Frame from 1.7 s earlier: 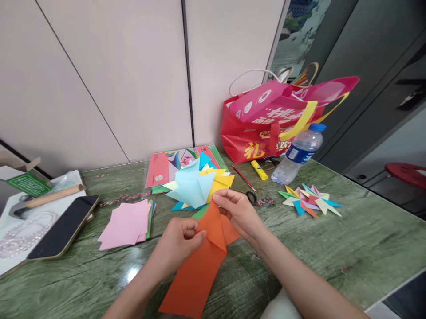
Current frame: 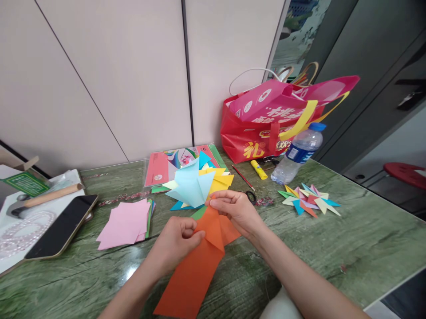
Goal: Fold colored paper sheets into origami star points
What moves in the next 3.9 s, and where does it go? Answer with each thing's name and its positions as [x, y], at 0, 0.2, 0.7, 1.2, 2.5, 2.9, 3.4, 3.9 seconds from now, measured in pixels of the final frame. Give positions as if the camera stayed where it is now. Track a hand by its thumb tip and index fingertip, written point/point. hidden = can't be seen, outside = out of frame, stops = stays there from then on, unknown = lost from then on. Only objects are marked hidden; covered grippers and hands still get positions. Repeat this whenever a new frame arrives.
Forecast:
orange paper sheet: [194, 265] [193, 265] [190, 264] [191, 264] [190, 259] [191, 261] [191, 260] [186, 255]
left hand: [207, 232]/[193, 243] [207, 231]/[193, 242] [204, 230]/[192, 240] [206, 230]/[193, 240] [203, 227]/[193, 237] [211, 226]/[205, 237] [207, 223]/[199, 238] [205, 220]/[197, 235]
right hand: [211, 203]/[213, 198] [212, 201]/[212, 197] [213, 198]/[213, 198] [212, 197]/[213, 197] [203, 215]/[204, 206] [202, 218]/[203, 209] [201, 218]/[204, 209] [202, 222]/[203, 212]

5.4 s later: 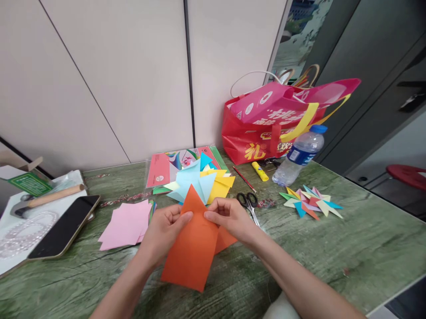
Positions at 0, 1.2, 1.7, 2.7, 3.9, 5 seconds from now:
orange paper sheet: [192, 241] [205, 254] [206, 261] [213, 270] [175, 224] [176, 208]
left hand: [197, 212]/[186, 226] [211, 224]/[203, 235] [218, 231]/[214, 244] [203, 218]/[200, 226] [147, 190]/[144, 194] [173, 199]/[174, 191]
right hand: [203, 214]/[208, 218] [208, 203]/[212, 212] [213, 197]/[214, 207] [202, 225]/[205, 229] [200, 225]/[203, 221] [200, 227]/[197, 217]

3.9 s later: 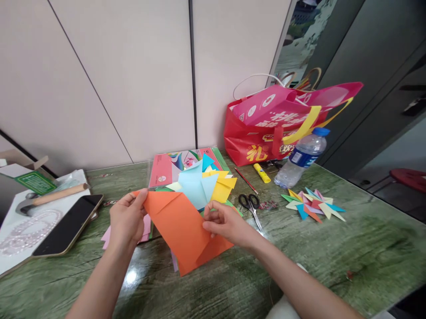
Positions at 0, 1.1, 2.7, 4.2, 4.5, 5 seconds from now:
orange paper sheet: [178, 223] [179, 208] [161, 238] [194, 248] stops
left hand: [150, 189]/[147, 193] [176, 198]/[177, 190] [172, 200]/[173, 191] [205, 219]/[209, 221] [206, 219]/[211, 219] [205, 218]/[210, 216]
right hand: [203, 225]/[206, 221] [202, 227]/[200, 216] [207, 219]/[204, 214] [208, 214]/[210, 200] [207, 215]/[211, 204] [207, 215]/[211, 205]

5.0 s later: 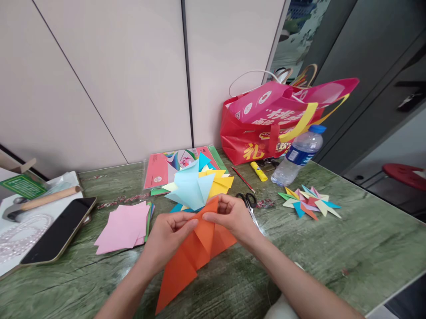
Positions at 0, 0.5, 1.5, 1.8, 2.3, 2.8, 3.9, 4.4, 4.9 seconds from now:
orange paper sheet: [191, 251] [190, 246] [191, 246] [191, 248] [191, 252] [192, 252] [188, 246] [188, 243] [191, 229]
left hand: [201, 221]/[206, 219] [201, 219]/[205, 219] [202, 221]/[206, 217] [201, 221]/[206, 218] [201, 219]/[205, 219] [201, 219]/[204, 218] [197, 214]/[196, 217] [190, 209]/[190, 210] [189, 207]/[189, 205]
right hand: [203, 218]/[207, 207] [213, 202]/[212, 201] [215, 199]/[215, 199] [217, 197]/[216, 199] [213, 199]/[213, 203] [211, 203]/[217, 209] [201, 216]/[206, 219] [199, 218]/[205, 223] [202, 212]/[203, 213]

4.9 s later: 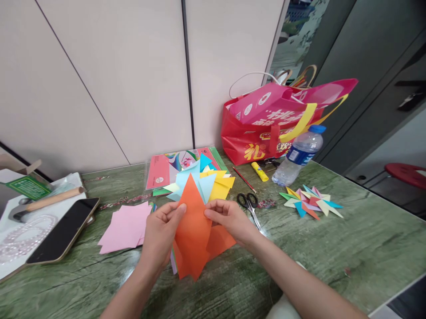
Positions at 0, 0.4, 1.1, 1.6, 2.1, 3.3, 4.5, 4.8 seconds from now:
orange paper sheet: [193, 228] [209, 232] [208, 246] [208, 246] [210, 244] [210, 188] [208, 181] [208, 181]
orange paper sheet: [217, 241] [217, 241] [217, 241] [217, 241] [217, 241] [217, 241] [214, 223] [203, 209]
left hand: [191, 206]/[191, 204] [204, 218]/[205, 221] [202, 221]/[202, 223] [178, 215]/[179, 218] [201, 217]/[202, 232] [175, 226]/[175, 228] [191, 237]/[196, 245] [186, 209]/[173, 191]
right hand: [204, 211]/[205, 212] [207, 206]/[206, 211] [200, 223]/[203, 230] [203, 224]/[205, 230] [206, 218]/[205, 223] [222, 191]/[225, 189] [197, 249]/[199, 240] [205, 212]/[211, 218]

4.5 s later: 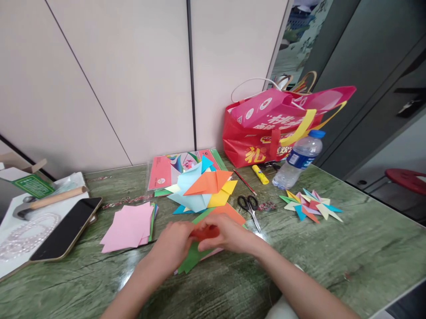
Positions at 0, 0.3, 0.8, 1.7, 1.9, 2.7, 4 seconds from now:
orange paper sheet: [216, 223] [205, 209] [213, 217] [210, 234] [209, 232] [211, 231] [210, 228]
left hand: [192, 237]/[197, 246] [188, 210]/[176, 192] [209, 218]/[205, 208] [200, 217]/[192, 199] [196, 214]/[188, 209] [199, 213]/[188, 204] [200, 212]/[196, 210]
right hand: [198, 249]/[200, 241] [206, 213]/[212, 219] [195, 237]/[199, 228] [201, 224]/[203, 217] [201, 223]/[201, 209] [204, 216]/[210, 222] [207, 213]/[206, 216]

